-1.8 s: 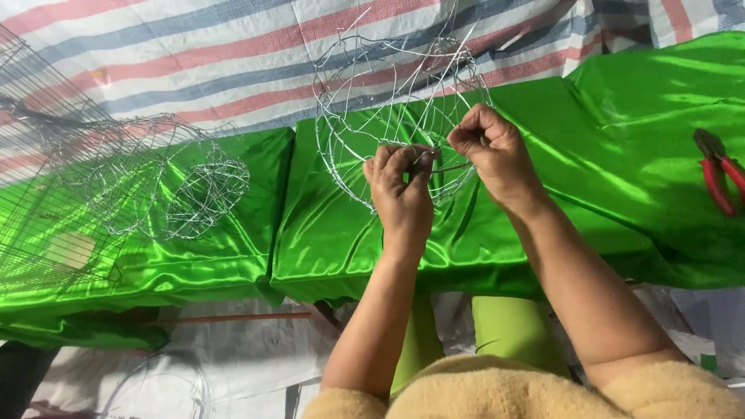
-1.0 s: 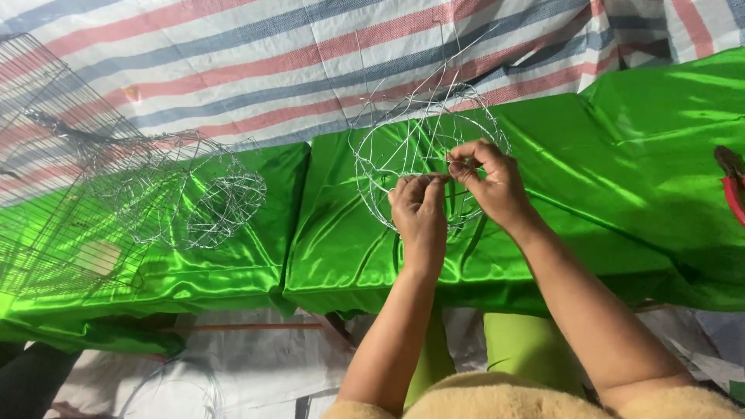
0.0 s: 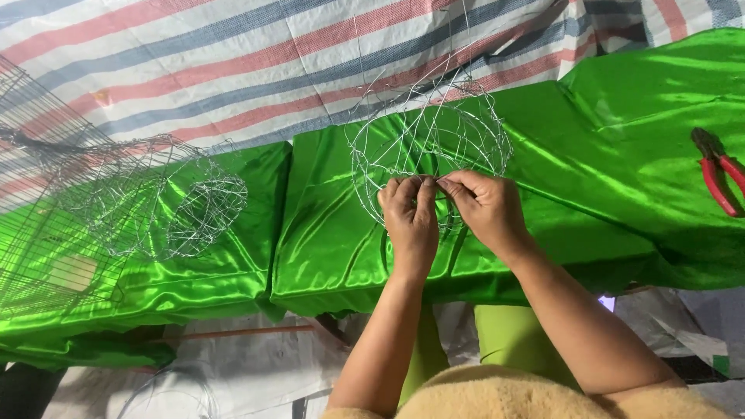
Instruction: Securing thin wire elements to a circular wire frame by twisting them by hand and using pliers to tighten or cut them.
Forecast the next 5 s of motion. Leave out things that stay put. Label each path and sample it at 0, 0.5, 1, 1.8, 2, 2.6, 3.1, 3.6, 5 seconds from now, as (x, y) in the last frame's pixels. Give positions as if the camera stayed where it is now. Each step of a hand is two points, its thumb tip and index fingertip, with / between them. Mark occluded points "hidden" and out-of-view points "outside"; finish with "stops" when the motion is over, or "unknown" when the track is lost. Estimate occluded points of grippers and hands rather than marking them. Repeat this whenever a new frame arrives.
round silver wire frame with loose ends: (431, 157) (433, 157) (434, 157) (427, 159) (428, 158) (427, 158) (428, 162) (431, 162) (446, 161)
left hand: (430, 181)/(432, 188) (432, 187)/(430, 189) (442, 196)/(440, 194) (431, 192)/(423, 194) (429, 205)/(425, 200) (458, 207)/(446, 212) (453, 200)/(437, 179) (449, 201)/(425, 188) (447, 178)/(441, 184)
right hand: (439, 177)/(434, 184) (444, 184)/(443, 198) (446, 186)/(448, 201) (437, 173)/(457, 195) (439, 168)/(462, 190) (441, 169)/(464, 188) (447, 178)/(458, 189) (471, 200)/(471, 196) (461, 177)/(454, 173)

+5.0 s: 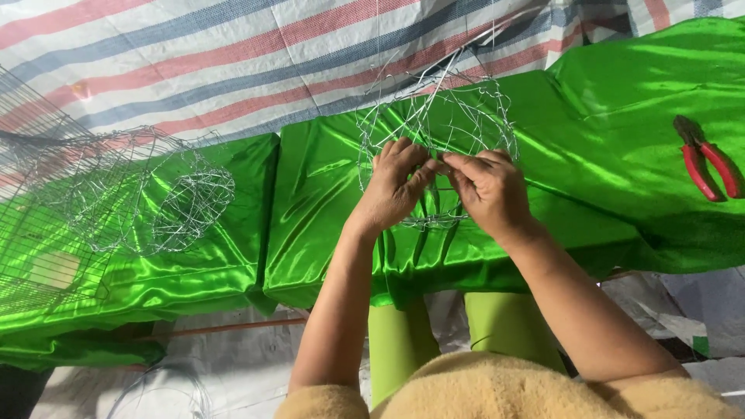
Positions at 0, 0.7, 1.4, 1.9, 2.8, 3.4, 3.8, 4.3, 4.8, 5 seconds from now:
round silver wire frame with loose ends: (436, 149) (441, 143) (446, 147) (444, 147) (412, 162) (420, 161) (423, 157) stops
red-handled pliers: (697, 148) (699, 150) (556, 196) (485, 151) (456, 152) (467, 144) (466, 151) (464, 235) (455, 230) (454, 231)
left hand: (438, 165)/(432, 172) (424, 167)/(429, 174) (450, 167)/(443, 171) (450, 170)/(449, 170) (436, 181)/(432, 173) (443, 176)/(433, 164) (436, 171)/(432, 165) (435, 168)/(426, 168) stops
right hand: (451, 165)/(444, 161) (667, 159)/(695, 155) (529, 224)/(549, 227) (463, 174)/(475, 181) (452, 174)/(454, 180) (470, 172)/(471, 173) (466, 177)/(464, 175) (476, 285)/(464, 252) (469, 289)/(465, 248) (469, 288)/(465, 252)

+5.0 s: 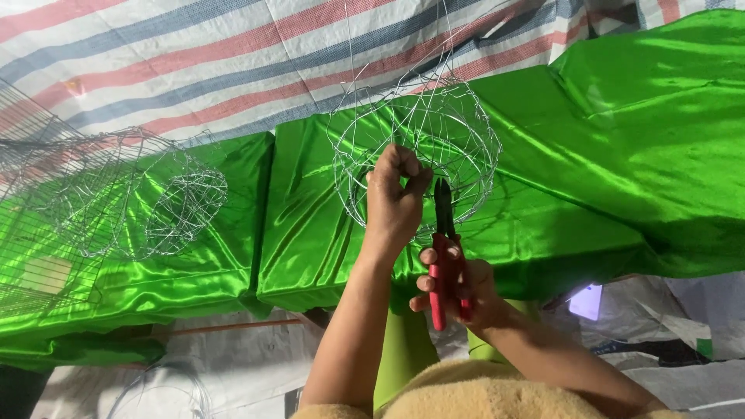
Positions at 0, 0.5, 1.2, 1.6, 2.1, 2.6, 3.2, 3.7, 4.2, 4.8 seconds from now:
round silver wire frame with loose ends: (417, 157) (419, 156) (421, 155) (418, 158) (413, 154) (401, 156) (395, 158) (400, 159) (411, 160) (412, 160)
red-handled pliers: (446, 239) (442, 235) (453, 232) (451, 235) (453, 230) (474, 220) (483, 217) (477, 221) (474, 230) (475, 242)
left hand: (428, 172)/(417, 173) (430, 172)/(414, 175) (432, 176)/(432, 166) (431, 182)/(433, 171) (430, 183)/(429, 172) (438, 180)/(434, 173) (443, 185)/(436, 175) (436, 174)/(436, 172) (442, 172)/(444, 172) (435, 175)/(426, 165)
right hand: (462, 295)/(458, 259) (461, 283)/(446, 250) (467, 284)/(457, 247) (460, 285)/(444, 248) (450, 281)/(457, 253) (480, 255)/(476, 251) (498, 252)/(486, 248) (494, 248)/(482, 242) (478, 269)/(464, 246) (499, 285)/(474, 254)

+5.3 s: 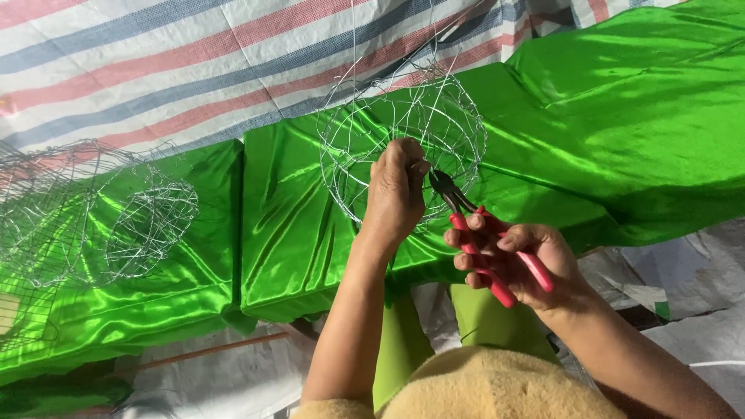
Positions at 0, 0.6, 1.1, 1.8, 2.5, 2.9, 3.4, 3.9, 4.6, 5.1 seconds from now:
round silver wire frame with loose ends: (402, 149) (411, 146) (412, 147) (406, 150) (403, 150) (401, 147) (402, 141) (418, 132) stops
red-handled pliers: (470, 220) (477, 215) (468, 217) (483, 211) (491, 200) (481, 198) (451, 236) (453, 215) (459, 216) (460, 203)
left hand: (428, 163)/(420, 154) (436, 167)/(440, 158) (432, 168)/(429, 169) (432, 172)/(424, 183) (434, 170)/(423, 183) (425, 160)/(421, 170) (417, 148)/(418, 164) (420, 146)/(424, 160) stops
right hand: (503, 249)/(477, 223) (495, 233)/(492, 220) (481, 250)/(475, 234) (499, 235)/(504, 233) (540, 221)/(508, 215) (498, 227)/(496, 221) (482, 272)/(463, 240) (482, 258)/(467, 214) (482, 237)/(476, 216) (487, 226)/(476, 220)

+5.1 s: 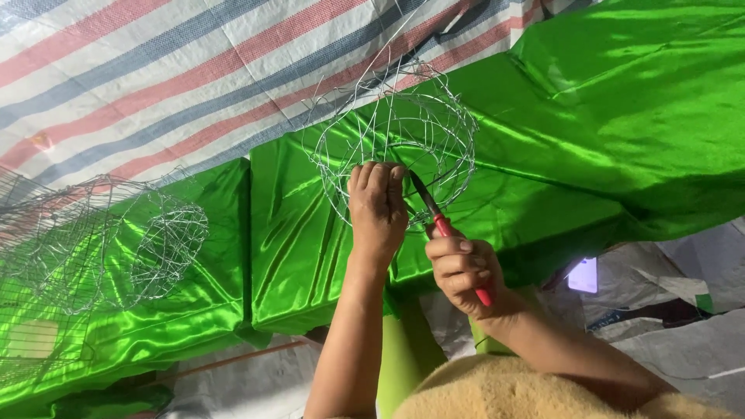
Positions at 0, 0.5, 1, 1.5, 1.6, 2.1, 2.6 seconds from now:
round silver wire frame with loose ends: (396, 148) (390, 150) (395, 153) (394, 159) (393, 159) (394, 157) (379, 158)
red-handled pliers: (441, 223) (452, 221) (473, 210) (536, 161) (532, 150) (530, 163) (504, 178)
left hand: (399, 170)/(402, 179) (409, 174)/(403, 182) (420, 174)/(418, 182) (408, 164)/(410, 180) (409, 166)/(412, 180) (405, 173)/(407, 181) (396, 173)/(399, 181)
right hand: (472, 245)/(463, 237) (481, 266)/(473, 237) (501, 239)/(484, 232) (528, 191)/(529, 174) (521, 178)/(537, 164) (500, 168)/(526, 148) (404, 182)/(399, 175)

